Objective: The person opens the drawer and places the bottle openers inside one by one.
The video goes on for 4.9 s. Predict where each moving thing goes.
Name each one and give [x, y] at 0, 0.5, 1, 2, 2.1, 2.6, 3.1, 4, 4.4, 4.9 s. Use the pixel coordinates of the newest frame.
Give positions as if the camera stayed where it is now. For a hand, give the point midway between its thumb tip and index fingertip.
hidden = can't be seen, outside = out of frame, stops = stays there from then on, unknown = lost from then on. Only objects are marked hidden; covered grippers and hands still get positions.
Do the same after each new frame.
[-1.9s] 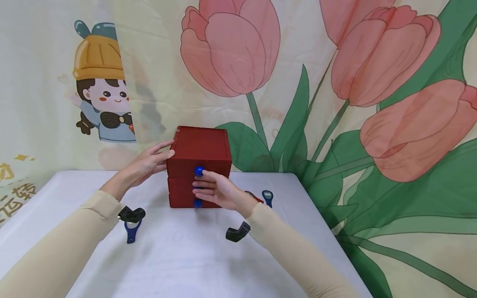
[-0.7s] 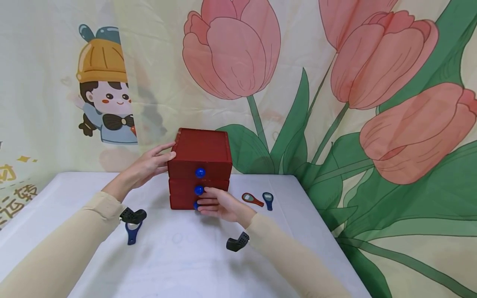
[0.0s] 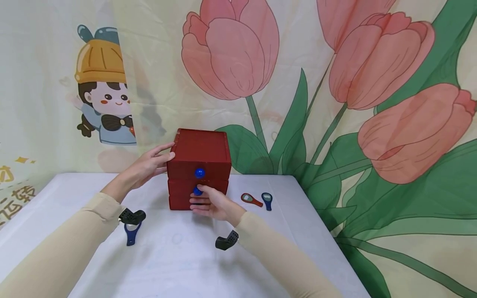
red middle drawer with blue knob: [198, 188] [198, 191] [197, 198] [196, 210] stops
right hand: [192, 191] [192, 195] [191, 205] [190, 224] [190, 225] [190, 230] [204, 231] [249, 200] [252, 190] [246, 195]

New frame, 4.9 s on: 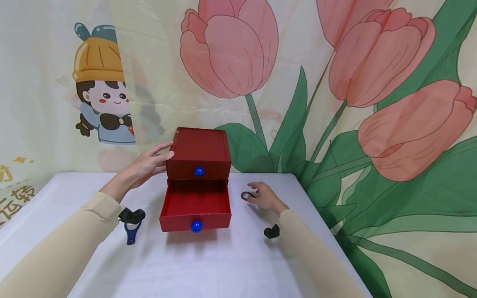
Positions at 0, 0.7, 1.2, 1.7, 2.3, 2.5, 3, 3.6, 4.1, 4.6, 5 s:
red bottle opener: [250, 197] [249, 198] [249, 200] [246, 193] [240, 188] [233, 188] [214, 193] [192, 200] [187, 204] [183, 208] [184, 209]
right hand: [246, 193] [247, 199] [246, 201] [244, 196] [235, 190] [230, 190] [210, 195] [187, 201] [182, 204] [178, 208] [179, 208]

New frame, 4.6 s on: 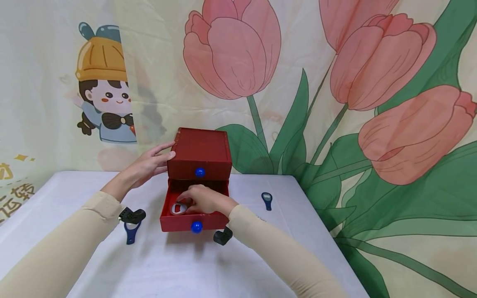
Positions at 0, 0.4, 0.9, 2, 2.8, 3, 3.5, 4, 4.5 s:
right hand: [179, 208] [180, 208] [203, 200] [260, 184] [266, 192] [267, 195] [266, 200] [262, 203] [262, 205]

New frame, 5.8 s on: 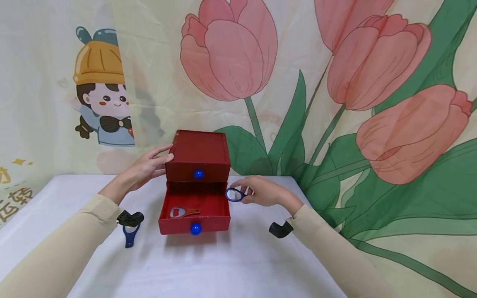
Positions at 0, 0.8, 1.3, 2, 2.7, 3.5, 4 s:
blue bottle opener: [239, 195] [208, 198] [204, 204] [203, 209] stops
right hand: [234, 197] [204, 200] [201, 204] [199, 208] [214, 199] [237, 206] [232, 220]

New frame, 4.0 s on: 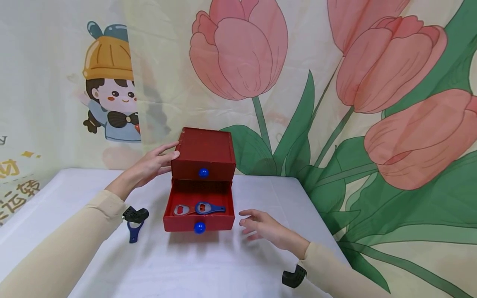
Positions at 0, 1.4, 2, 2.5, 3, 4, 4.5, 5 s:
red middle drawer with blue knob: [200, 213] [200, 213] [199, 214] [200, 211] [201, 206] [201, 196] [202, 191] [201, 188]
right hand: [237, 219] [199, 235] [195, 230] [195, 226] [195, 218] [196, 202] [196, 195] [197, 191]

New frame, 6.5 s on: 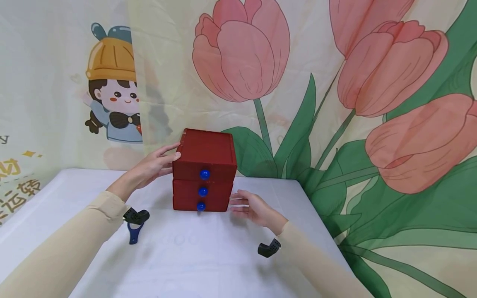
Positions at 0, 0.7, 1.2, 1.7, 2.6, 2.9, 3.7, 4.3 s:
right hand: [232, 195] [240, 156] [231, 150] stops

